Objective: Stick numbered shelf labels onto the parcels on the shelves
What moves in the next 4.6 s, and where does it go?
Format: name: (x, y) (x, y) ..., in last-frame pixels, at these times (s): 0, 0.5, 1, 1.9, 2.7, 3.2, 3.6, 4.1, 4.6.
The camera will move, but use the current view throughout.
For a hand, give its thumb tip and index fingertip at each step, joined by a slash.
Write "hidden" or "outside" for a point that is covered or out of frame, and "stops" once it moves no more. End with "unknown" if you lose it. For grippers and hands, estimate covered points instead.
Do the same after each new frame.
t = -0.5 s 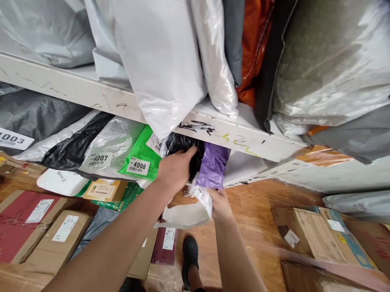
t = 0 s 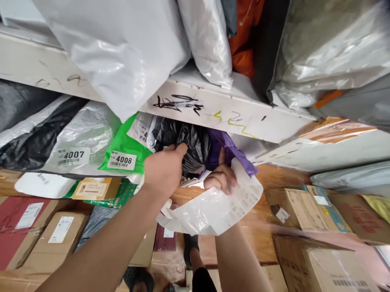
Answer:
strip of numbered white labels: (222, 207) (176, 191) (169, 192) (178, 210) hidden hidden (196, 161) (186, 175) (181, 181)
purple plastic mailer: (230, 152) (212, 156) (212, 156) (212, 156) hidden hidden (173, 143) (198, 143) (198, 143)
black plastic mailer: (188, 146) (172, 141) (168, 141) (161, 178) stops
white label 4015: hidden (184, 160) (175, 161) (181, 156) hidden hidden hidden hidden hidden
white label 4016: hidden (179, 176) (174, 176) (178, 198) hidden hidden (192, 129) (189, 153) (186, 156)
white label 4010: hidden hidden (170, 190) (181, 215) hidden hidden (194, 144) (187, 170) (183, 173)
left hand: (177, 159)/(181, 154) (178, 153)/(176, 156) (179, 156)/(176, 155) (177, 150)/(171, 129) unknown
right hand: (235, 167)/(238, 182) (190, 164)/(191, 163) (180, 162)/(179, 166) (189, 190)/(195, 208) unknown

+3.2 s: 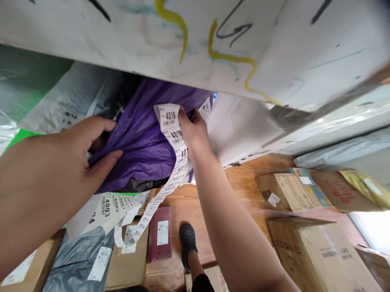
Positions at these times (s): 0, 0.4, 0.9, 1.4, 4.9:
strip of numbered white labels: hidden (177, 159) (158, 185) (147, 197) outside
purple plastic mailer: hidden (144, 139) (172, 134) stops
white label 4016: hidden (168, 118) (160, 150) (153, 156) hidden
white label 4010: hidden (174, 137) (162, 175) (149, 183) outside

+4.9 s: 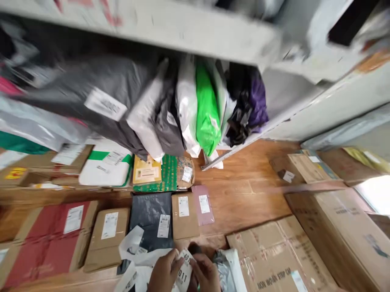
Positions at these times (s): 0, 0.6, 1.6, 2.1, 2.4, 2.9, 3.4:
strip of numbered white labels: (177, 272) (188, 238) (186, 240) (186, 241) (182, 246) (182, 256) hidden
white label 4010: (186, 258) (203, 217) hidden hidden hidden hidden hidden
white label 4011: (182, 277) (191, 234) (189, 234) (188, 234) (186, 231) (192, 246) hidden
left hand: (182, 256)/(178, 268) (190, 233)/(186, 238) unknown
right hand: (192, 260)/(191, 263) (205, 217)/(206, 219) (209, 223)/(212, 225) (191, 236)/(191, 231) (188, 230)/(188, 230) (193, 242)/(193, 244) (190, 238)/(191, 240)

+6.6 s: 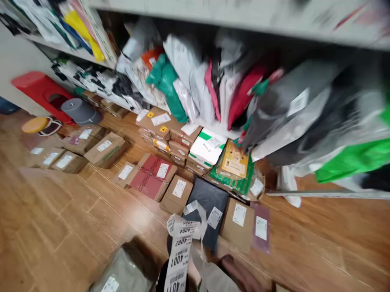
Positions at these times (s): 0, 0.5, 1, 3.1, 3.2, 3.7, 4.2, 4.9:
strip of numbered white labels: hidden hidden hidden (146, 189) (145, 189) (137, 193) (129, 197) (125, 195)

